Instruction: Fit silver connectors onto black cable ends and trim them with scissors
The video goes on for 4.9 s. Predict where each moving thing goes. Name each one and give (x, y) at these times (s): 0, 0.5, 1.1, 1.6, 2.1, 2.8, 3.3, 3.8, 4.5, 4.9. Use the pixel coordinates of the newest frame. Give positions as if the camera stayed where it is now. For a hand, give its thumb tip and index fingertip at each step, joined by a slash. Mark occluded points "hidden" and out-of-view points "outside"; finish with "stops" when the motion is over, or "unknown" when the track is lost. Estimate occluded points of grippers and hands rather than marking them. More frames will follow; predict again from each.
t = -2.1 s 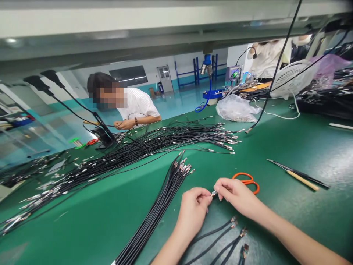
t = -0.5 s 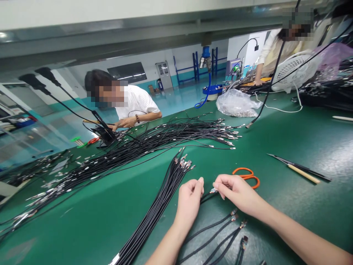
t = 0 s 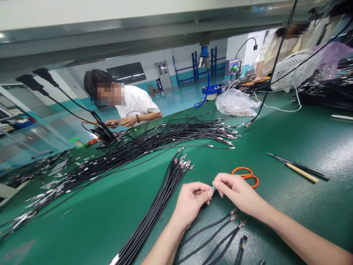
black tweezers: (300, 166) (300, 166) (300, 166) (300, 166) (268, 171) (218, 178) (224, 180) stops
wooden-handled pick: (301, 172) (301, 172) (301, 172) (301, 172) (301, 172) (257, 180) stops
left hand: (216, 193)/(215, 195) (215, 192)/(214, 195) (215, 194)/(213, 192) (205, 192)/(210, 193) (206, 196)/(208, 197) (206, 193)/(208, 195) (201, 192)/(205, 194) stops
right hand: (215, 183)/(223, 195) (214, 183)/(222, 195) (214, 183)/(222, 193) (262, 155)/(259, 156) unknown

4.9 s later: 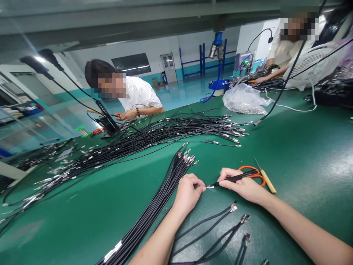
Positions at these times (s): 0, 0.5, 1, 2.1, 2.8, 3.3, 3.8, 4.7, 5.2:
black tweezers: (235, 178) (236, 180) (236, 179) (260, 158) (258, 160) stops
black cable with silver connector: (208, 187) (208, 188) (208, 188) (223, 207) (223, 207) (223, 207) (223, 207) (223, 207) hidden
black cable with silver connector: hidden hidden hidden hidden (205, 178) (211, 182) (213, 185) (213, 187) hidden
small bunch of black cables: (222, 236) (222, 236) (222, 236) (222, 236) (222, 236) (222, 236) (222, 236) (222, 236) (214, 239)
left hand: (204, 188)/(207, 190) (204, 188)/(208, 190) (203, 188)/(207, 190) (212, 201)/(218, 204) (198, 183)/(202, 185) (209, 183)/(213, 188) (215, 188)/(216, 190) (214, 191)/(216, 191) (178, 170)/(177, 163)
right hand: (220, 182)/(223, 185) (220, 183)/(224, 187) (221, 183)/(225, 186) (267, 161)/(252, 151) (219, 171)/(213, 167) (216, 177)/(216, 183) (215, 177)/(224, 189) (215, 182)/(218, 190) (229, 227)/(232, 233)

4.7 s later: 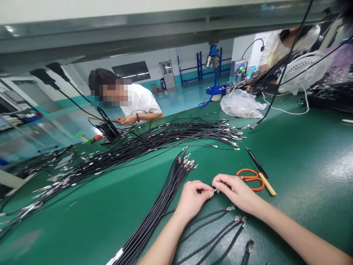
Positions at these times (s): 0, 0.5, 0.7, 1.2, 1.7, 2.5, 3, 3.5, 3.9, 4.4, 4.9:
black cable with silver connector: hidden (178, 162) (176, 162) (200, 156) (224, 186) (220, 187) (218, 188) (219, 188) (220, 188) (220, 189) (218, 185)
small bunch of black cables: (223, 237) (217, 242) (212, 249) (235, 234) (247, 240) stops
left hand: (215, 194)/(217, 194) (179, 175)/(178, 167) (175, 173)/(173, 168) (195, 170)/(198, 168) (216, 193)/(220, 193) (219, 187)/(220, 195) (215, 184)/(218, 194) (217, 185)/(220, 193) (224, 190)/(222, 190) (223, 191)/(222, 193) (220, 188)/(218, 190)
right hand: (215, 185)/(219, 193) (232, 231)/(234, 236) (234, 240)/(238, 248) (237, 244)/(235, 247) (234, 178)/(236, 185) (223, 179)/(230, 190) (219, 180)/(230, 193) (220, 179)/(231, 191) (220, 181)/(232, 191) (220, 182)/(232, 191) (222, 176)/(230, 187)

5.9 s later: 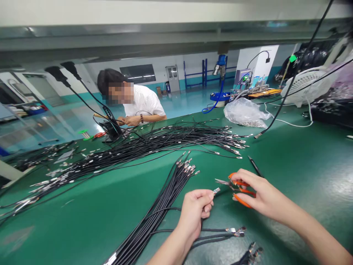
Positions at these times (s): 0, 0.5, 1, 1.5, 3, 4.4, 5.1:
orange-handled scissors: (237, 188) (235, 191) (235, 193) (235, 194) (230, 194) (235, 178) (240, 178)
small bunch of black cables: (247, 257) (247, 257) (247, 257) (247, 257) (247, 257) hidden outside
large bundle of black cables: (156, 213) (156, 213) (156, 213) (156, 213) (156, 213) (156, 213) (142, 240)
right hand: (237, 191)/(231, 184) (236, 195)/(231, 188) (236, 194)/(231, 191) (236, 196)/(232, 192) (221, 194)/(225, 189) (239, 178)/(237, 178) (172, 253)/(167, 233)

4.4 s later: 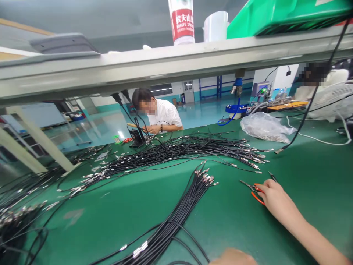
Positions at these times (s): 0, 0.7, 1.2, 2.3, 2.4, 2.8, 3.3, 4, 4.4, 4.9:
black cable with silver connector: hidden hidden hidden hidden hidden (222, 194) (228, 195) (228, 198) stops
large bundle of black cables: (174, 222) (172, 223) (172, 222) (175, 214) stops
right hand: (259, 192)/(257, 192) (194, 248)/(188, 231) (185, 242)/(178, 244) unknown

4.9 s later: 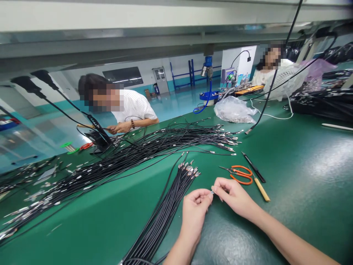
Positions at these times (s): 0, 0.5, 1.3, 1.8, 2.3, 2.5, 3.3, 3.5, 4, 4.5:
black cable with silver connector: (211, 193) (212, 194) (215, 203) (226, 224) stops
black cable with silver connector: hidden hidden hidden hidden hidden (187, 180) (211, 190) (214, 192) stops
left hand: (215, 194)/(214, 196) (213, 196)/(214, 199) (212, 207)/(219, 206) (204, 203)/(210, 201) (191, 194)/(192, 187) (189, 194)/(191, 188) (207, 195)/(212, 196) (216, 196)/(219, 196) stops
right hand: (212, 187)/(221, 197) (213, 188)/(222, 198) (220, 193)/(222, 197) (215, 189)/(215, 196) (214, 191)/(212, 199) (213, 191)/(212, 199) (215, 182)/(217, 188) (216, 184)/(222, 193) (218, 188)/(225, 197) (218, 190)/(224, 199)

